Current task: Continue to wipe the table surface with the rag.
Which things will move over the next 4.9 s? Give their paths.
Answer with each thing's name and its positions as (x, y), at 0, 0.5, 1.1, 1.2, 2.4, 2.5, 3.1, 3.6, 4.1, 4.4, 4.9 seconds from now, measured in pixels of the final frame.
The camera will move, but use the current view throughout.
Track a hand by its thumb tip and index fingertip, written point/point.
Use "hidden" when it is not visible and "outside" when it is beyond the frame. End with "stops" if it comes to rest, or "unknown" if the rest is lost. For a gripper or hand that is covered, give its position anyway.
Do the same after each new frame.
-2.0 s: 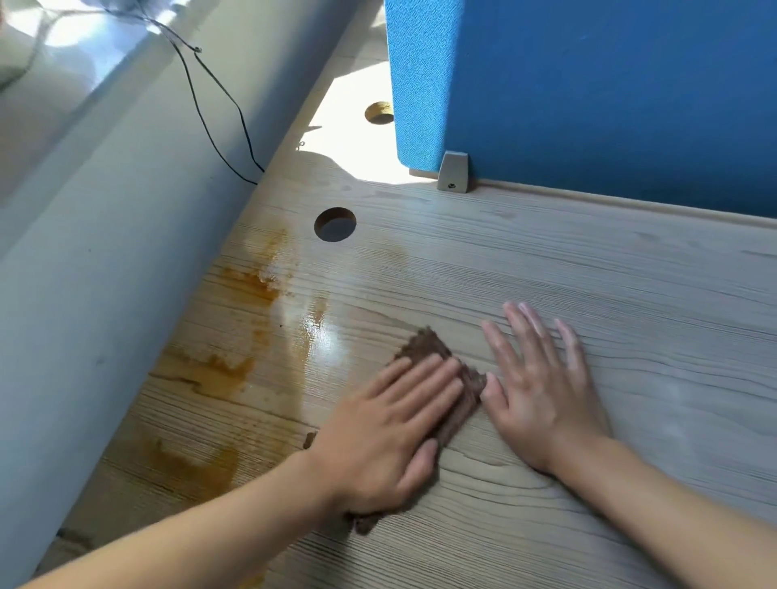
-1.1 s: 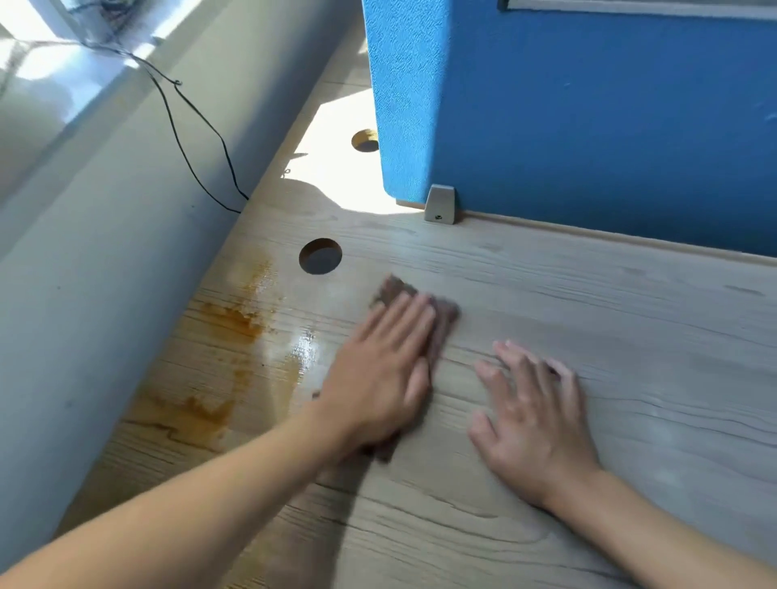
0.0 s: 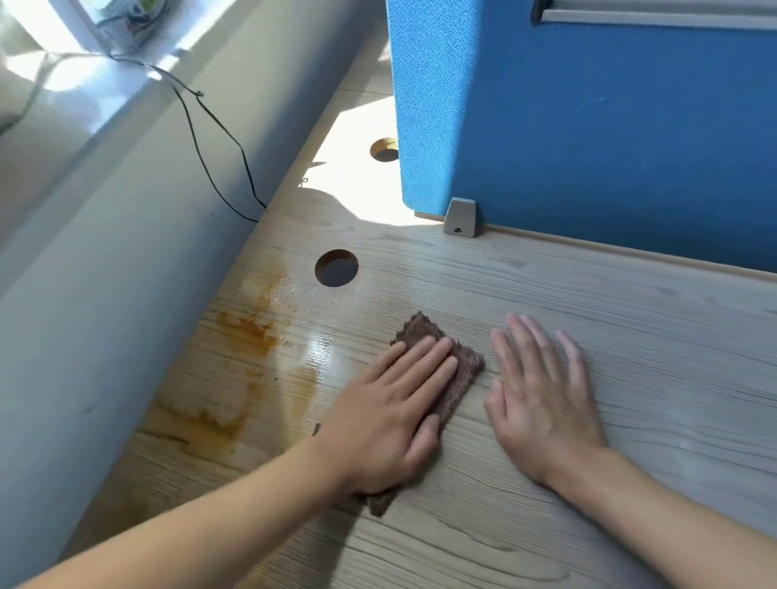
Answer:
brown rag: (404, 407) (369, 413) (360, 436) (344, 375) (310, 345) (320, 399) (324, 460) (321, 472) (298, 494) (272, 420) (257, 455)
left hand: (434, 416)/(448, 356) (402, 417)/(409, 357) (381, 447)/(400, 381) (371, 369)/(376, 311) (339, 328)/(324, 281) (353, 387)/(340, 329) (360, 448)/(347, 381) (357, 467)/(349, 396) (327, 489)/(320, 416) (292, 403)/(282, 346) (281, 440)/(274, 376)
right hand: (496, 384)/(503, 339) (431, 414)/(428, 373) (435, 412)/(429, 367) (434, 412)/(430, 366) (406, 442)/(416, 379) (406, 444)/(416, 381) (404, 446)/(413, 382) (406, 443)/(416, 383) (367, 522)/(378, 445) stops

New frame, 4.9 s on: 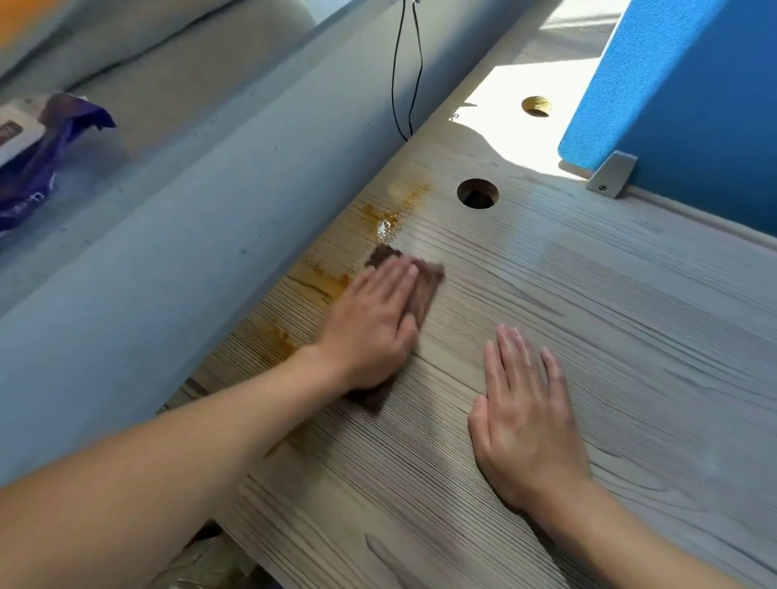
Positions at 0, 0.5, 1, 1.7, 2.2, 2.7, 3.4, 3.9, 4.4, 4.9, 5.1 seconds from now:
brown rag: (386, 324) (379, 371) (365, 412) (324, 374) (314, 401) (288, 402) (280, 440) (251, 497) (243, 494) (262, 440) (273, 462)
left hand: (416, 315)/(414, 264) (412, 366)/(416, 308) (393, 416)/(410, 353) (356, 370)/(354, 313) (349, 395)/(348, 334) (321, 400)/(322, 336) (253, 391)/(254, 345) (172, 393)/(199, 397) (164, 377)/(193, 391) (161, 353)/(199, 395) (176, 335)/(211, 376)
right hand: (479, 398)/(498, 342) (468, 409)/(482, 361) (447, 435)/(462, 379) (444, 434)/(460, 375) (421, 427)/(434, 377) (396, 425)/(414, 372) (329, 435)/(347, 380) (202, 530)/(191, 457) (192, 526)/(167, 465) (215, 464)/(197, 401) (191, 481)/(217, 421)

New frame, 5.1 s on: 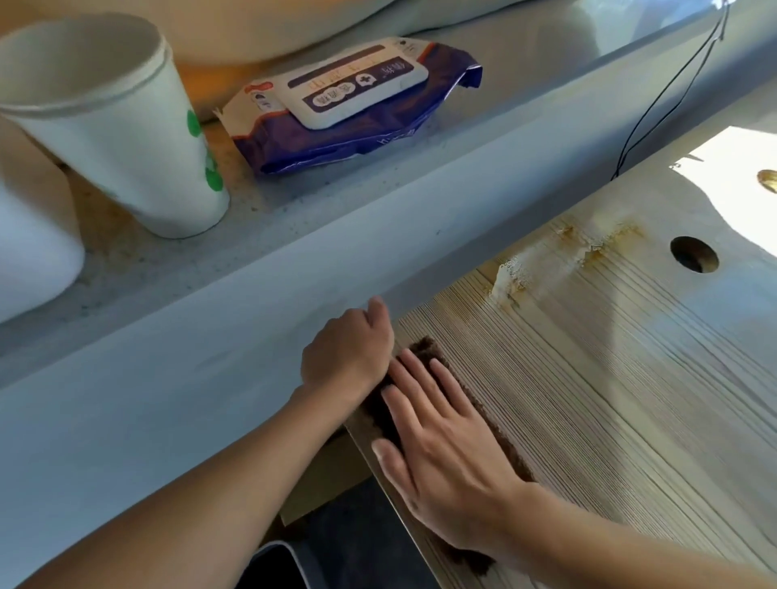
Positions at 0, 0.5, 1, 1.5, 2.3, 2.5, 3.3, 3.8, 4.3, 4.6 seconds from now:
brown rag: (447, 449) (464, 338) (480, 389) (481, 472) (495, 422) (525, 301) (556, 292) (597, 264) (610, 259) (600, 295)
left hand: (375, 290)/(377, 337) (372, 295)/(376, 342) (377, 295)/(378, 337) (390, 307)/(380, 338) (415, 259)/(425, 296) (423, 259)/(423, 297) (438, 262)/(422, 303) (485, 251)/(469, 275) (488, 249)/(479, 281) (488, 250)/(472, 270)
right hand: (375, 435)/(388, 385) (413, 319)/(403, 279) (433, 396)/(395, 357) (437, 506)/(392, 454) (453, 450)/(410, 406) (477, 289)/(459, 258) (497, 289)/(495, 244) (551, 241)/(550, 204) (569, 246)/(557, 211) (548, 287)/(543, 242)

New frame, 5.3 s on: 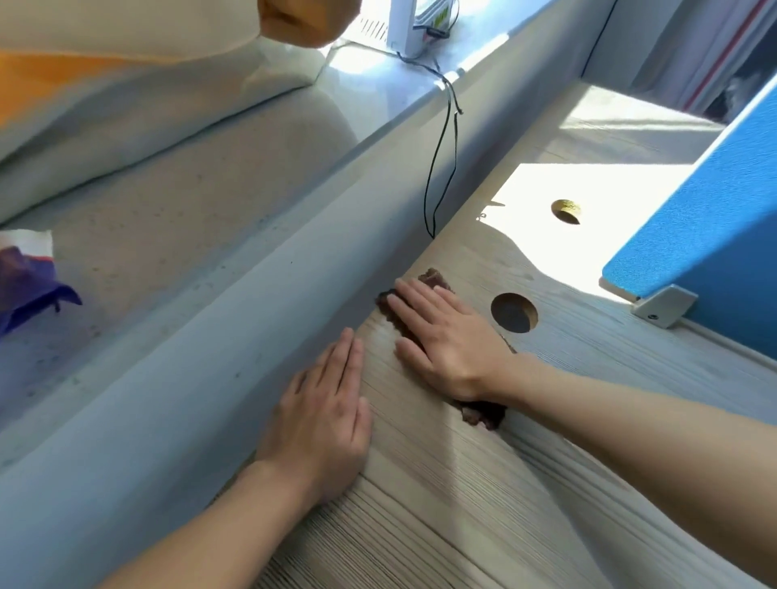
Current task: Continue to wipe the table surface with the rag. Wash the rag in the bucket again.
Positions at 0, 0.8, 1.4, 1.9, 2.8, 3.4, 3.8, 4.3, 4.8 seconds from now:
brown rag: (449, 346) (460, 360) (358, 516) (519, 472) outside outside outside outside outside
left hand: (367, 395)/(358, 330) (367, 393)/(357, 331) (241, 398)/(270, 390) (340, 565)/(334, 470) outside/(516, 511) outside outside outside outside
right hand: (400, 334)/(395, 290) (398, 354)/(402, 300) (267, 540)/(265, 456) (466, 446)/(470, 389) outside/(543, 565) outside outside outside outside

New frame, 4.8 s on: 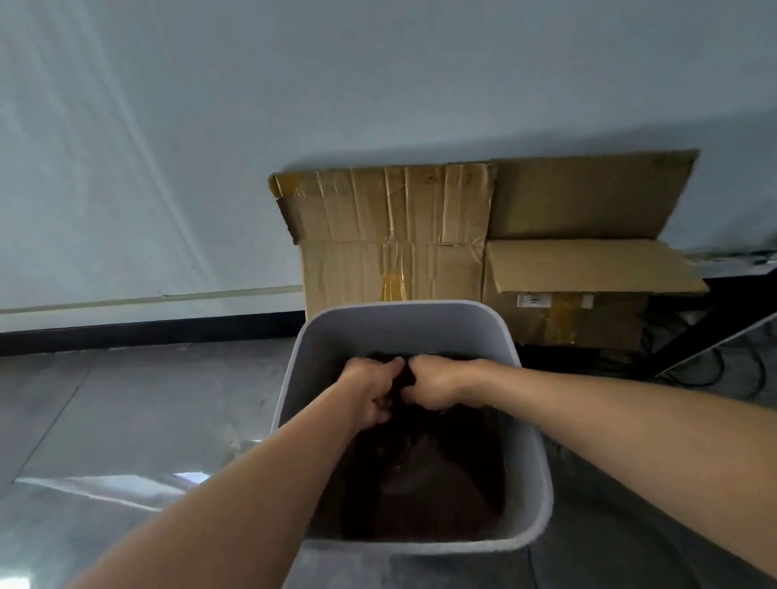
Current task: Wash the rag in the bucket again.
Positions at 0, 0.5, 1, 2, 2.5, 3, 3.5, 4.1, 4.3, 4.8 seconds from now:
brown rag: (402, 383) (409, 398) (408, 402) (404, 419) (398, 427) (405, 410) (404, 433) (411, 408) (418, 408) (421, 403)
left hand: (402, 360)/(403, 373) (398, 358)/(409, 369) (363, 381)/(382, 370) (398, 412)/(389, 415) (390, 393)/(398, 402) (397, 378)/(392, 381) (400, 401)/(410, 409) (409, 420)/(389, 393) (416, 409)/(405, 408) (416, 399)/(416, 395)
right hand: (397, 396)/(406, 395) (402, 366)/(411, 377) (443, 373)/(439, 375) (418, 438)/(406, 396) (397, 393)/(395, 410) (418, 406)/(417, 392) (410, 405)/(412, 404) (433, 404)/(448, 368) (425, 418)/(429, 408) (439, 370)/(432, 383)

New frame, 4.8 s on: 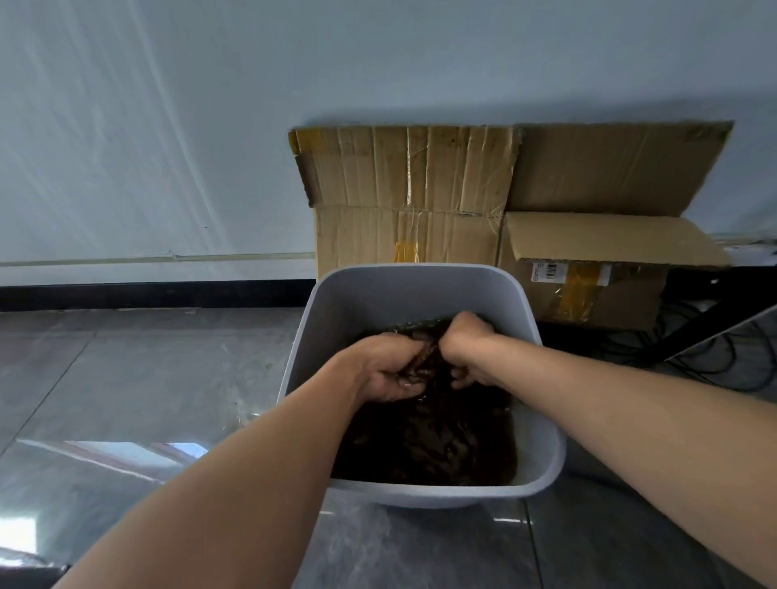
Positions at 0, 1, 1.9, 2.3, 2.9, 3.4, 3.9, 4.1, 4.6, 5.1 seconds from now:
brown rag: (432, 368) (419, 375) (419, 370) (414, 390) (416, 361) (421, 367) (410, 379) (416, 367) (421, 373) (430, 361)
left hand: (428, 364)/(429, 358) (395, 383)/(385, 376) (412, 362)/(395, 357) (407, 351)/(415, 367) (386, 310)/(390, 326) (409, 349)/(396, 345) (407, 353)/(419, 363) (426, 333)/(438, 357) (414, 377)/(418, 386) (420, 316)/(429, 333)
right hand: (452, 337)/(445, 349) (440, 372)/(445, 349) (440, 379)/(437, 368) (415, 367)/(409, 374) (412, 320)/(419, 329) (444, 359)/(437, 320) (410, 343)/(410, 357) (431, 325)/(428, 338) (429, 375)/(431, 363) (438, 327)/(439, 330)

